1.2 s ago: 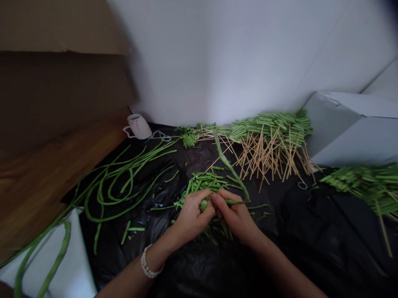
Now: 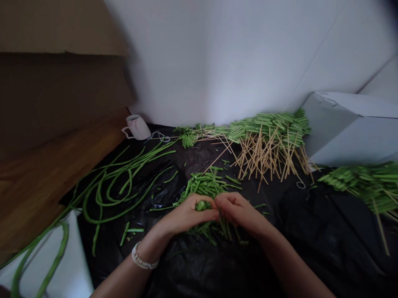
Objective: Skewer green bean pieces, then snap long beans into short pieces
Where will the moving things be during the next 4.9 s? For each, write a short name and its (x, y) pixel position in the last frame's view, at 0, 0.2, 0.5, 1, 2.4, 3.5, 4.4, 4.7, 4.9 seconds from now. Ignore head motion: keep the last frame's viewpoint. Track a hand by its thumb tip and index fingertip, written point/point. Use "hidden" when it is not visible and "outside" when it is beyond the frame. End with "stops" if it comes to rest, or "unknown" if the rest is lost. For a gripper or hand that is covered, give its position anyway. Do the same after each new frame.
long green bean: (220, 211) (224, 182) (225, 181) (225, 186) (218, 202) (220, 188) (214, 195) hidden hidden
handful of short green bean pieces: (203, 205) (201, 202) (202, 202) (194, 207) (198, 202) (192, 193) (189, 193) (181, 193) (192, 194)
left hand: (220, 210)/(217, 215) (218, 209)/(216, 216) (212, 205)/(213, 211) (206, 197)/(202, 205) (214, 209)/(215, 218) (210, 194)/(211, 195) (212, 193)/(209, 194) (203, 187)/(203, 190) (212, 192)/(211, 192)
right hand: (214, 196)/(224, 216) (214, 194)/(218, 207) (211, 198)/(218, 209) (212, 199)/(218, 218) (213, 193)/(220, 216) (212, 197)/(206, 207) (218, 200)/(221, 211) (234, 183)/(229, 188) (225, 189)/(217, 179)

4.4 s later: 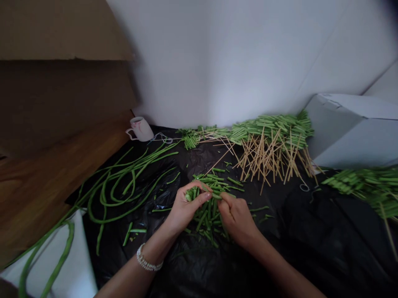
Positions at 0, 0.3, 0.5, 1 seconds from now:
handful of short green bean pieces: (192, 195) (184, 194) (194, 195) (200, 201)
left hand: (214, 194)/(211, 195) (205, 189)/(205, 191) (213, 193)/(213, 193) (215, 200)/(218, 203)
right hand: (220, 202)/(223, 212) (236, 185)/(231, 189) (227, 190)/(219, 180) (218, 202)/(216, 207)

